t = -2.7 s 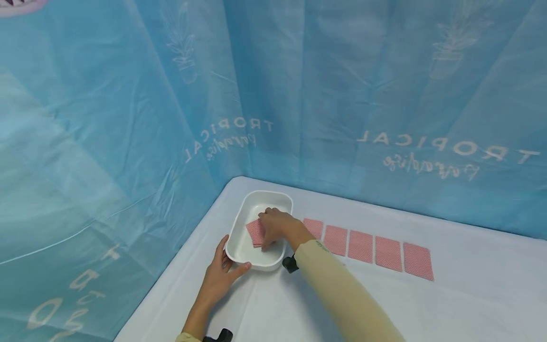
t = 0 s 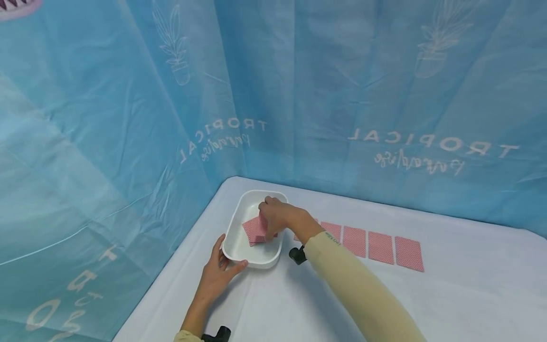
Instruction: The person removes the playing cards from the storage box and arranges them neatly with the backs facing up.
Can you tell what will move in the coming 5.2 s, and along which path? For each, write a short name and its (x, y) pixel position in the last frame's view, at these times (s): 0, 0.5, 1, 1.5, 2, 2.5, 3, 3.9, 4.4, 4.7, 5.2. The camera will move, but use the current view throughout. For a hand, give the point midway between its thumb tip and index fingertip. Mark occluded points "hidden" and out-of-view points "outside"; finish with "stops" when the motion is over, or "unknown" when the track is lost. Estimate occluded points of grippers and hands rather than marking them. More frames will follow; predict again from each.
red-backed playing card: (263, 223) (267, 216) (284, 216) (298, 215) (306, 218) (327, 225) (341, 229) (367, 237) (380, 241) (386, 242) (398, 246)
right hand: (265, 228) (268, 222) (285, 218) (298, 217) (308, 219) (328, 224) (341, 229) (366, 238) (378, 243) (383, 246) (397, 250)

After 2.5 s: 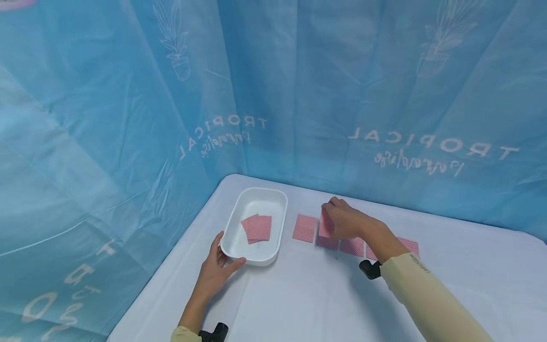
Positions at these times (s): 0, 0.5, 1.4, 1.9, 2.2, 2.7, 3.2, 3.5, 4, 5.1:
red-backed playing card: (327, 224) (341, 228) (366, 236) (379, 240) (385, 242) (397, 246) (410, 249) (417, 253) (425, 254) (434, 259)
right hand: (327, 223) (340, 228) (365, 237) (377, 242) (382, 245) (395, 249) (408, 254) (416, 256) (425, 259) (432, 264)

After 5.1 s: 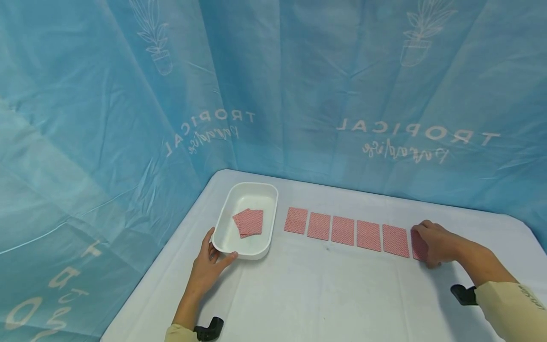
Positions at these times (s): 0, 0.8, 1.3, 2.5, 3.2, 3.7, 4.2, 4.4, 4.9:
right hand: (420, 251) (391, 234) (366, 224) (325, 218) (305, 214) (293, 211) (281, 211) (275, 211) (260, 216)

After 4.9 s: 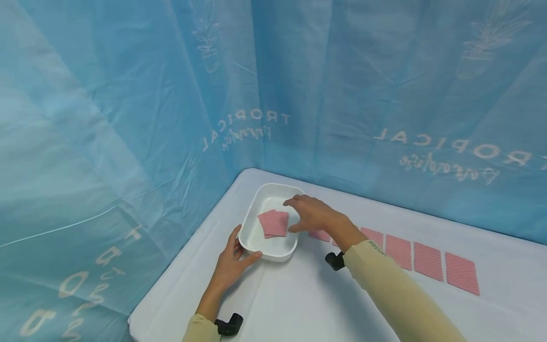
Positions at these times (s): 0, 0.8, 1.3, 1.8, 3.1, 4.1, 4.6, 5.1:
red-backed playing card: (276, 223) (276, 223) (272, 222) (273, 223) (277, 221) (277, 218) (283, 219) (289, 222)
right hand: (288, 218) (273, 221) (271, 224) (275, 228) (275, 225) (276, 221) (282, 221) (289, 224)

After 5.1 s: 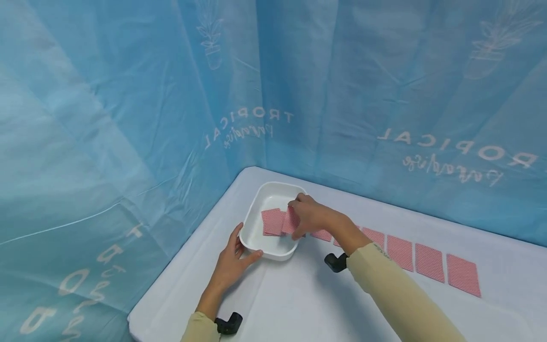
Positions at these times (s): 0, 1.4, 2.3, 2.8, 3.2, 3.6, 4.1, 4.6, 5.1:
red-backed playing card: (291, 221) (311, 235) (310, 248) (310, 253) stops
right hand: (292, 224) (311, 237) (311, 252) (310, 255) (309, 250) (312, 225) (302, 217) (290, 219) (281, 219)

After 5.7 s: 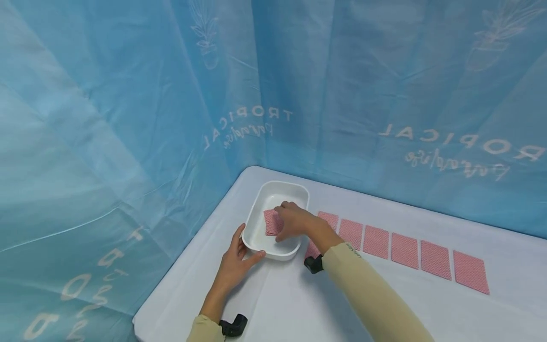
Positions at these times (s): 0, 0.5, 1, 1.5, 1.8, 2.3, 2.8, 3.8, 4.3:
red-backed playing card: (277, 222) (274, 221) (275, 221) (276, 221) (275, 221) (277, 220) (280, 218) (282, 215) (289, 213)
right hand: (276, 225) (274, 225) (278, 222) (281, 228) (281, 229) (281, 227) (281, 226) (285, 220) (291, 217)

